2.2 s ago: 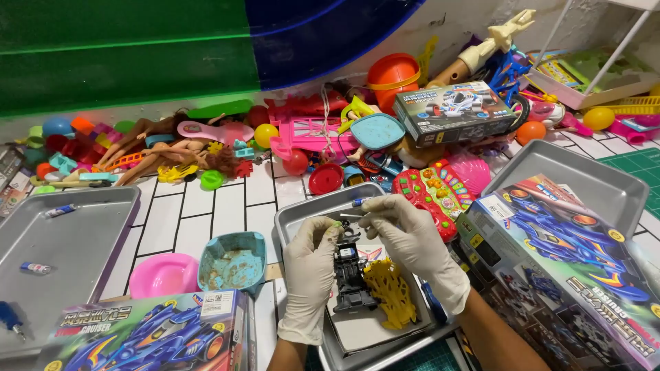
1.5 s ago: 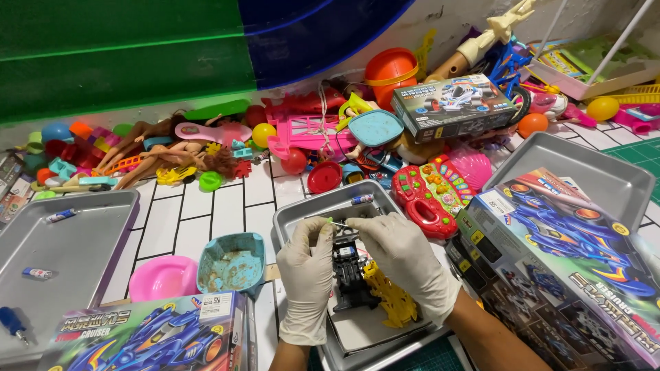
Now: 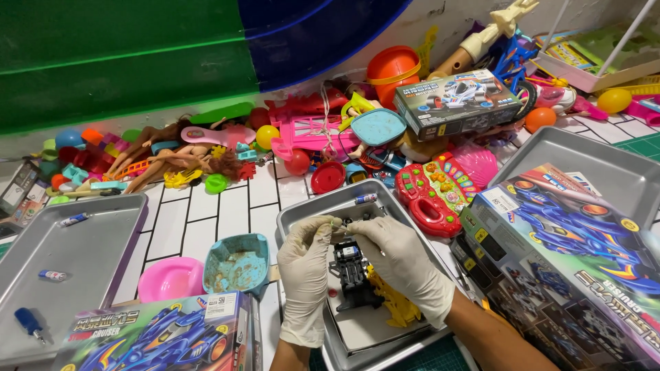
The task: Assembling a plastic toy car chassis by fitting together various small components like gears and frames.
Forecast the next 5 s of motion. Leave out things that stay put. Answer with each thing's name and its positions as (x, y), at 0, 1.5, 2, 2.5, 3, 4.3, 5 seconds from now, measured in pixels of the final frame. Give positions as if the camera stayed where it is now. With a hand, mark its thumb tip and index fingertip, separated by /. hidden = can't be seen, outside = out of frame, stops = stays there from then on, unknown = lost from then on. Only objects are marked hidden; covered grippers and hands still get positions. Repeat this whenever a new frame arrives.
black toy car chassis: (353, 272) (352, 275) (350, 244) (348, 245) (350, 244) (364, 250) (360, 248)
left hand: (329, 225)/(332, 219) (329, 257)/(336, 257) (341, 233)/(331, 211) (338, 239)/(336, 211) (337, 237)/(335, 211) (337, 227)/(338, 230) (330, 228)/(333, 227)
right hand: (356, 233)/(350, 227) (358, 254)/(357, 253) (365, 223)/(362, 217) (363, 226)/(365, 221) (370, 223)/(363, 217) (371, 217)/(376, 210) (371, 216)/(364, 207)

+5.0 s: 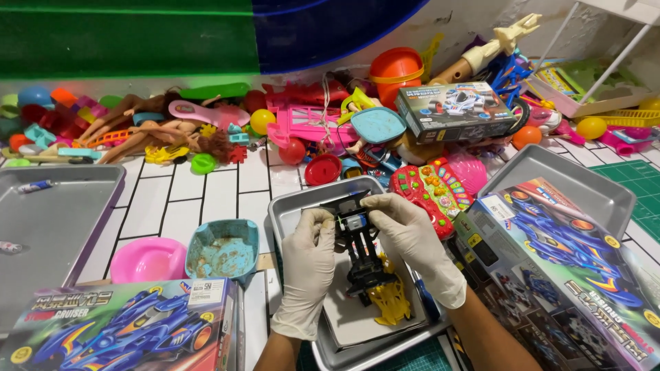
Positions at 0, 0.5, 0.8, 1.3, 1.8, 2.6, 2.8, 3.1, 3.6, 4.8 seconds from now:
black toy car chassis: (361, 245) (365, 244) (364, 247) (356, 245) (323, 232) (335, 242) (338, 242) (340, 243) (339, 244) (324, 231)
thin metal axle: hidden hidden hidden (352, 214) (341, 203) (343, 206) hidden hidden hidden hidden
left hand: (329, 222)/(333, 221) (331, 231)/(335, 229) (329, 228)/(332, 226) (329, 220)/(326, 216) (297, 208)/(291, 205) (314, 212)/(306, 208) (318, 213)/(310, 211) (320, 214)/(315, 212) (322, 214)/(314, 212) (295, 209)/(275, 202)
right hand: (372, 213)/(365, 204) (370, 213)/(368, 200) (366, 216)/(363, 201) (361, 217)/(362, 202) (370, 214)/(363, 205) (364, 207)/(354, 191) (358, 215)/(350, 196) (359, 214)/(351, 196) (356, 216)/(349, 200) (350, 228)/(338, 214)

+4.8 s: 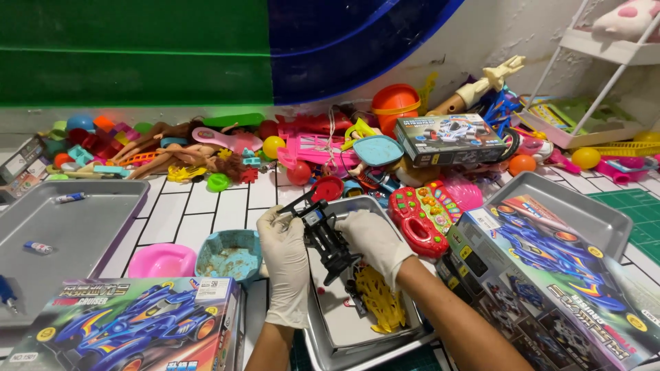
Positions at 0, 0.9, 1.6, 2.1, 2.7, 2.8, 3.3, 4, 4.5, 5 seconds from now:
black toy car chassis: (325, 237) (311, 216) (373, 244) (314, 204) (321, 206) (322, 207) (326, 209) (324, 210) (301, 203) (310, 207)
small green gear: hidden hidden (383, 264) (362, 247) (338, 227) (339, 228) (341, 229) (339, 229) (319, 223) (327, 227)
small black wheel: hidden (349, 242) (351, 230) (353, 222) (347, 225) (348, 226) hidden hidden hidden hidden
left hand: (299, 216)/(281, 210) (283, 222)/(268, 213) (370, 260)/(363, 228) (316, 226)/(301, 200) (322, 227)/(310, 200) (321, 228)/(309, 201) (326, 232)/(312, 202) (323, 232)/(310, 204) (306, 227)/(290, 201) (312, 229)/(297, 203)
right hand: (351, 243)/(340, 229) (352, 237)/(346, 239) (375, 206)/(370, 208) (353, 231)/(342, 217) (353, 232)/(343, 220) (352, 231)/(344, 220) (345, 233)/(345, 218) (345, 231)/(343, 219) (351, 259)/(348, 252) (357, 248)/(352, 239)

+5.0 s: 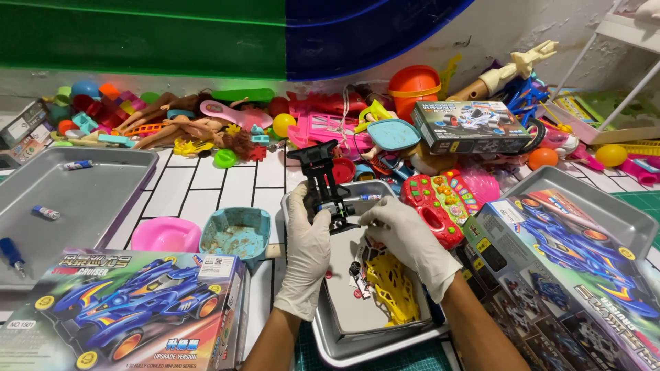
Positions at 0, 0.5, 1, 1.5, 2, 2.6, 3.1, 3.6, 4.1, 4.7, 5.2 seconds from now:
black toy car chassis: (324, 188) (332, 189) (333, 189) (334, 190) (338, 185) (347, 189) (336, 185) (339, 188) (327, 183) (314, 191) (332, 188)
left hand: (324, 211)/(310, 182) (331, 213)/(319, 184) (330, 214)/(317, 182) (332, 214)/(318, 183) (343, 212)/(333, 185) (355, 219)/(343, 189) (348, 212)/(330, 185) (354, 216)/(332, 188) (341, 205)/(323, 185) (335, 200)/(311, 183) (345, 216)/(338, 188)
right hand: (369, 234)/(365, 224) (359, 221)/(358, 195) (354, 218)/(358, 192) (358, 217)/(361, 197) (365, 214)/(367, 192) (370, 209)/(368, 193) (367, 209)/(368, 184) (366, 208)/(363, 193) (361, 219)/(359, 189) (375, 216)/(373, 220) (385, 197)/(370, 200)

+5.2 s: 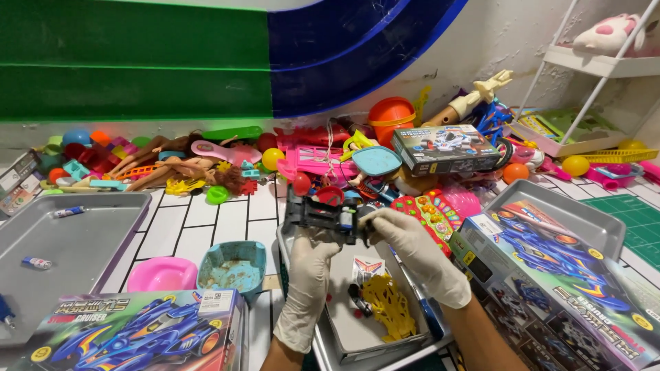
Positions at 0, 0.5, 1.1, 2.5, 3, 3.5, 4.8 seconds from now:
black toy car chassis: (323, 217) (370, 277) (352, 263) (351, 269) (350, 270) (350, 272) (294, 231)
left hand: (337, 243)/(329, 217) (368, 250)/(370, 235) (348, 234)/(344, 224) (355, 235)/(329, 222) (355, 228)/(332, 219) (359, 236)/(341, 228) (276, 217)/(265, 222)
right hand: (373, 222)/(359, 227) (373, 230)/(364, 239) (365, 238)/(360, 218) (355, 242)/(357, 226) (354, 244)/(355, 229) (353, 243)/(354, 229) (354, 300)/(349, 283)

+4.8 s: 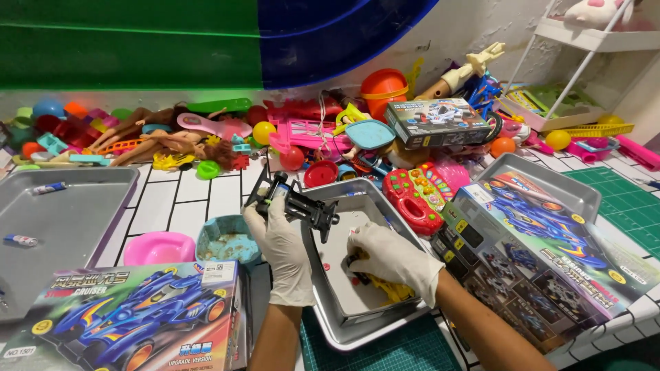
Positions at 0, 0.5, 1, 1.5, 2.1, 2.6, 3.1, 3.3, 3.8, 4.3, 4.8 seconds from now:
black toy car chassis: (295, 204) (299, 202) (298, 201) (348, 193) (310, 205) (283, 201) (287, 200) (295, 200) (324, 203) (320, 206) (320, 208)
yellow toy car body shell: (392, 284) (392, 284) (392, 284) (392, 284) (383, 273) (357, 235) (347, 239) stops
small black wheel: hidden (281, 176) (279, 178) (306, 197) (339, 221) (319, 208) (322, 211) (327, 212) (352, 223) (346, 224) (344, 225)
left hand: (276, 189)/(265, 195) (277, 190)/(265, 191) (274, 196)/(261, 197) (286, 191)/(311, 190) (310, 197)/(303, 186) (279, 191)/(267, 186) (282, 195)/(271, 188) (288, 195)/(282, 185) (304, 198)/(308, 176) (318, 199)/(315, 179) (318, 200)/(313, 185)
right hand: (353, 270)/(348, 254) (355, 275)/(357, 264) (368, 236)/(356, 209) (379, 186)/(379, 171) (376, 284)/(372, 247) (340, 235)/(346, 207) (352, 228)/(345, 221) (371, 261)/(363, 253) (373, 258)/(372, 251) (379, 246)/(375, 245) (372, 269)/(373, 263)

